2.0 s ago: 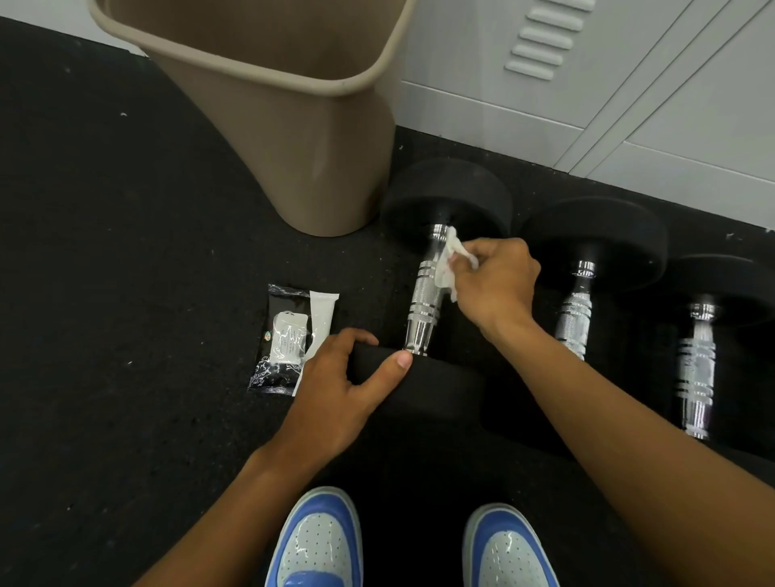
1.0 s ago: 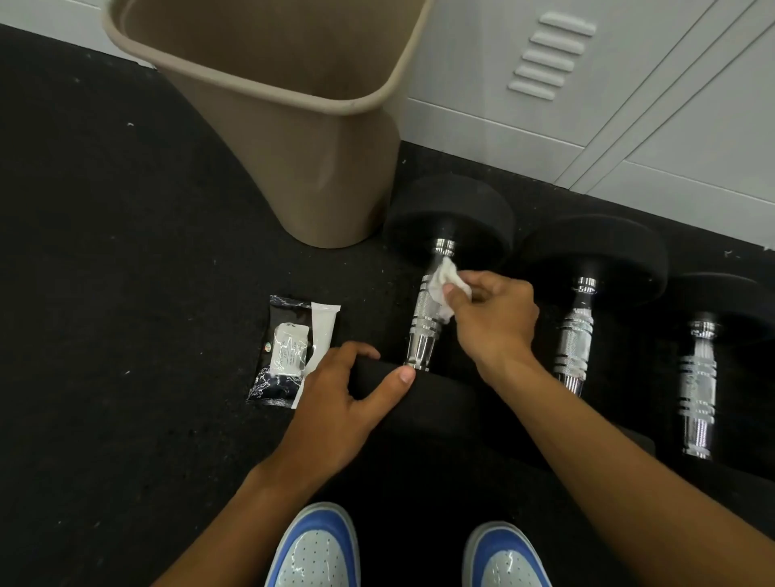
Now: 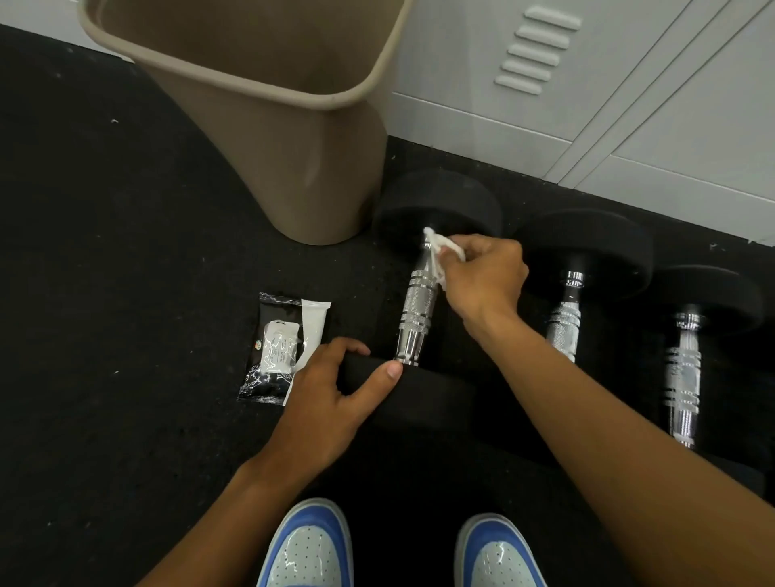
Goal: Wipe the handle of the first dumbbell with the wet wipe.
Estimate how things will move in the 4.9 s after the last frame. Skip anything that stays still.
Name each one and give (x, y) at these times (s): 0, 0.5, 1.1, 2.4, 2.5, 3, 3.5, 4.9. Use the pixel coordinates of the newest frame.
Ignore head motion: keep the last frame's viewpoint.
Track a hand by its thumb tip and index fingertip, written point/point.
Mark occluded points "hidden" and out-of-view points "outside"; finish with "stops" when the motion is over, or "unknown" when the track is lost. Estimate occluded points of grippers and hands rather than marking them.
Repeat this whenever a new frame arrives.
white wet wipe: (441, 252) (448, 276) (433, 281) (433, 337) (431, 345) (433, 340) (437, 313) (450, 274)
right hand: (443, 243)/(443, 235) (450, 271)/(438, 269) (432, 276)/(425, 273) (423, 340)/(432, 330) (417, 360)/(426, 350) (436, 356)/(441, 352) (434, 328)/(433, 320) (436, 275)/(435, 270)

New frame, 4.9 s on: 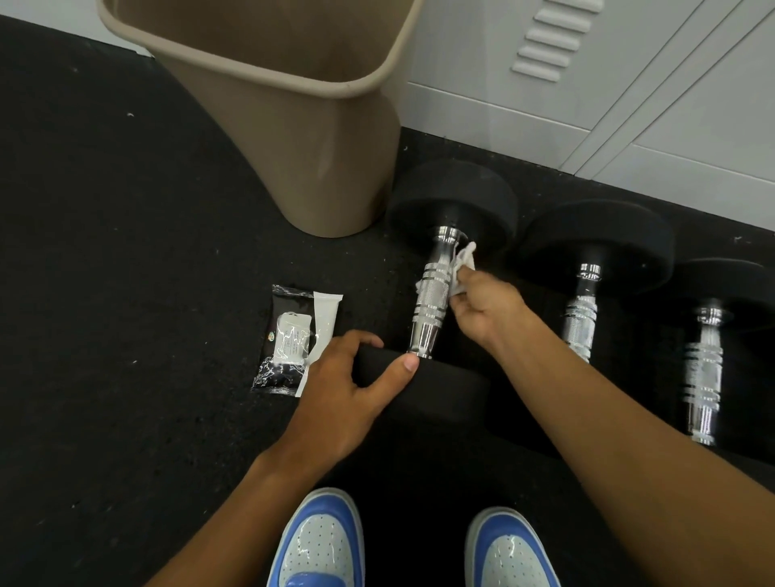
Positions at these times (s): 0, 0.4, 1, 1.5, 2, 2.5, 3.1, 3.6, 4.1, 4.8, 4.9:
white wet wipe: (463, 266) (456, 257) (446, 266) (435, 295) (451, 297) (444, 304) (452, 312) (424, 335) (436, 340) (425, 321) (440, 335)
right hand: (449, 268)/(448, 262) (447, 260)/(435, 253) (446, 283)/(430, 273) (448, 310)/(427, 301) (455, 307)/(446, 305) (449, 308)/(444, 308) (447, 322)/(439, 309) (441, 352)/(420, 338) (437, 359)/(414, 346) (438, 341)/(423, 319) (441, 351)/(426, 335)

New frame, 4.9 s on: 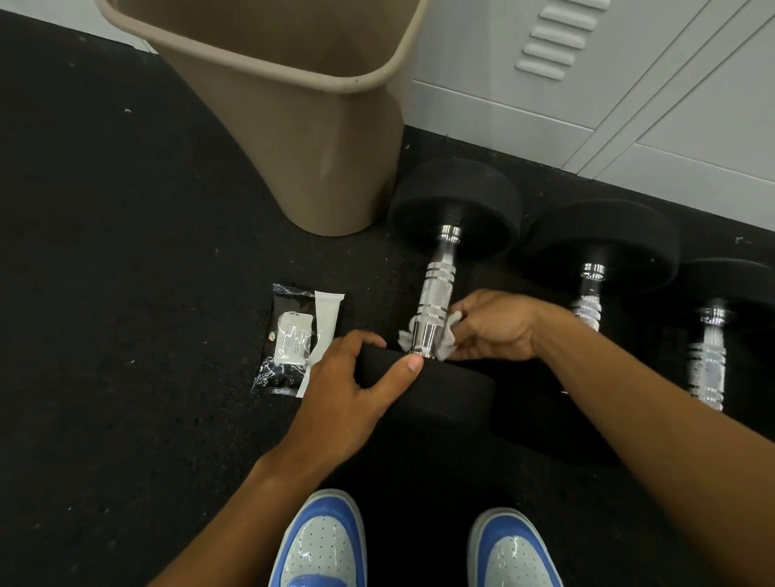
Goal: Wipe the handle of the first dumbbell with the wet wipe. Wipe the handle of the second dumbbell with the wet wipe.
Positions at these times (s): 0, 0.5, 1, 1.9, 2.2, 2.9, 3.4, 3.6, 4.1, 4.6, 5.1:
white wet wipe: (443, 335) (459, 307) (431, 296) (458, 271) (464, 272) (443, 338) (440, 341) (423, 281) (538, 262) outside outside
left hand: (414, 361)/(394, 347) (414, 360)/(394, 348) (415, 360)/(395, 348) (416, 361)/(394, 348) (414, 361)/(393, 349) (415, 361)/(393, 347) (414, 361)/(394, 347) (416, 361)/(395, 349) (419, 354)/(395, 339) (684, 452)/(684, 414) outside
right hand: (444, 351)/(429, 335) (456, 320)/(443, 307) (443, 311)/(428, 292) (454, 286)/(438, 261) (457, 283)/(448, 262) (441, 355)/(425, 346) (437, 355)/(418, 342) (436, 298)/(428, 277) (544, 283)/(535, 252) outside outside

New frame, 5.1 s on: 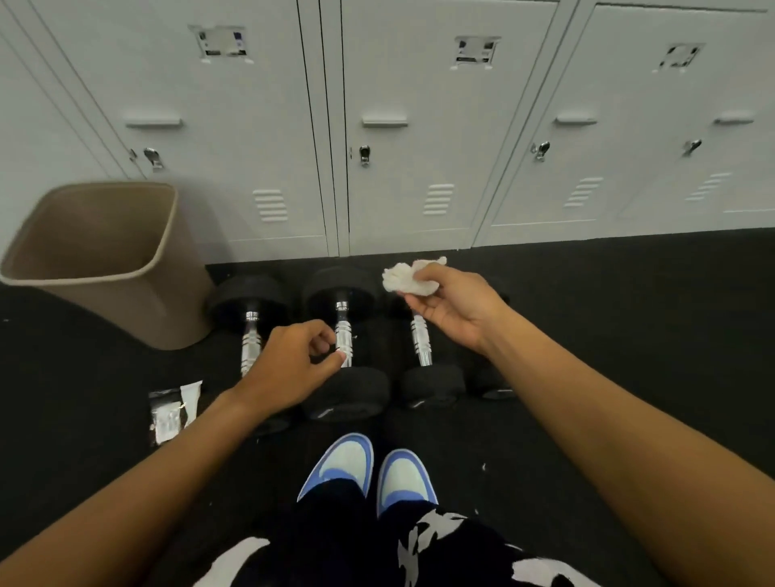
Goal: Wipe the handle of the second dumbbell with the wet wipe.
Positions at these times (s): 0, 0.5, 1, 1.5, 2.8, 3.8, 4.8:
white wet wipe: (411, 278) (352, 311) (347, 321) (337, 313) (345, 317) stops
left hand: (343, 355)/(337, 346) (347, 357)/(345, 340) (350, 380)/(348, 367) (352, 381)/(348, 379) stops
right hand: (413, 274)/(410, 268) (348, 309)/(354, 300) (343, 323)/(338, 323) (338, 314)/(333, 317) (341, 322)/(341, 319) (337, 322)/(336, 323) (335, 315)/(336, 316)

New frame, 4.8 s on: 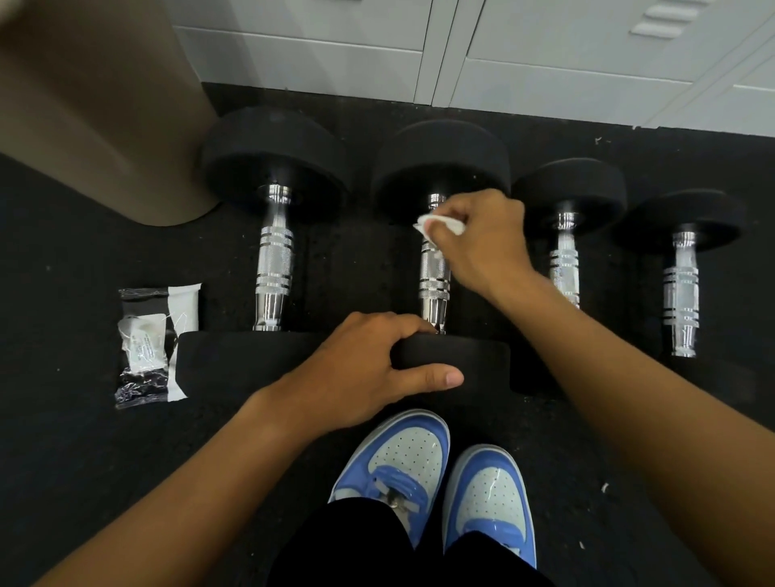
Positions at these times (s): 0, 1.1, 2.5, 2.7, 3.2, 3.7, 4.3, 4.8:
white wet wipe: (438, 225) (438, 243) (430, 271) (438, 280) (436, 283) (435, 309) (421, 295) (458, 301)
left hand: (463, 374)/(449, 348) (466, 375)/(449, 348) (441, 369)/(433, 329) stops
right hand: (428, 217)/(427, 218) (425, 243)/(419, 235) (429, 282)/(419, 275) (441, 284)/(429, 276) (424, 291)/(423, 286) (428, 326)/(421, 316) (419, 312)/(415, 306) (440, 302)/(439, 296)

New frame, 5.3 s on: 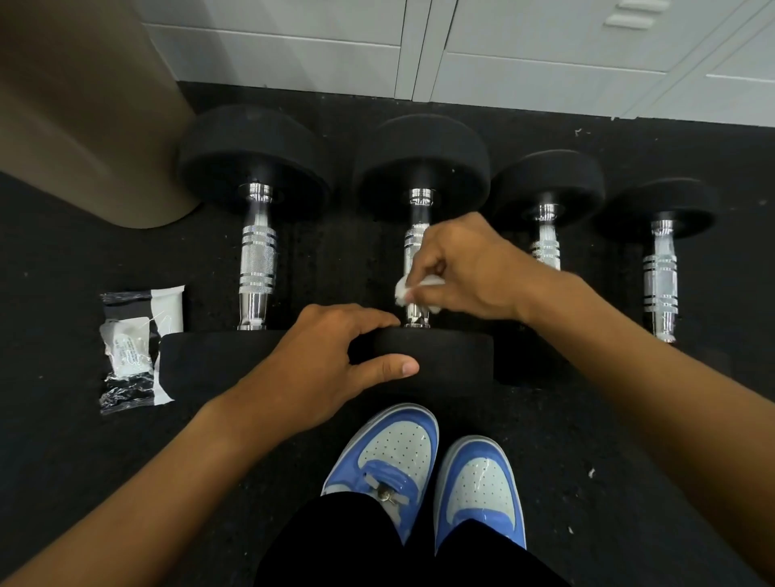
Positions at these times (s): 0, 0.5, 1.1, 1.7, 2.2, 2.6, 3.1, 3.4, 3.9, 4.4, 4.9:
white wet wipe: (415, 289) (423, 289) (437, 279) (418, 236) (404, 212) (425, 220) (435, 226) (436, 235) (430, 237) (436, 245) (439, 281)
right hand: (406, 301)/(409, 294) (410, 290)/(411, 288) (427, 279)/(424, 277) (414, 232)/(407, 227) (426, 224)/(414, 225) (430, 225)/(424, 215) (442, 219)/(431, 219) (442, 226)/(430, 228) (437, 232)/(428, 228) (440, 236)/(431, 238) (433, 278)/(436, 273)

